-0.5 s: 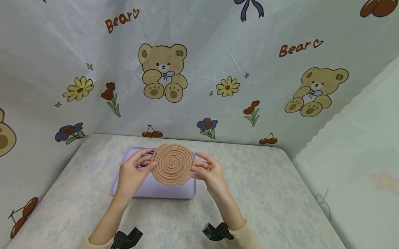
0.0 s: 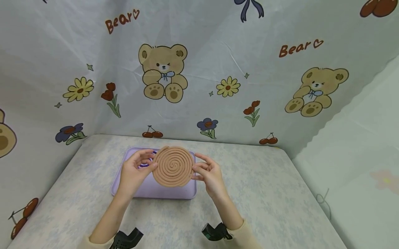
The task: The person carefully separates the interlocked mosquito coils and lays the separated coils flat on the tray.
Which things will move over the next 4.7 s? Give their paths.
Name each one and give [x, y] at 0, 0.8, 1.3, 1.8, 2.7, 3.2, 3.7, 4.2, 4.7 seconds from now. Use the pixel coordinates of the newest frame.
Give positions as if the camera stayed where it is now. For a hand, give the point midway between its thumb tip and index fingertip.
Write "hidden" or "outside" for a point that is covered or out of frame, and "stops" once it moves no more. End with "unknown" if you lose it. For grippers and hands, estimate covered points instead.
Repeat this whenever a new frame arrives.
tan spiral mosquito coil: [172, 166] [173, 164] [177, 159] [177, 165] [173, 163] [165, 157] [155, 157] [148, 160] [143, 167]
tan spiral mosquito coil: [173, 167] [175, 165] [178, 160] [178, 166] [177, 166] [180, 163] [180, 162] [180, 163] [180, 166]
left hand: [157, 157] [156, 157] [161, 158] [158, 158] [155, 156] [146, 153] [137, 150] [131, 154] [129, 161]

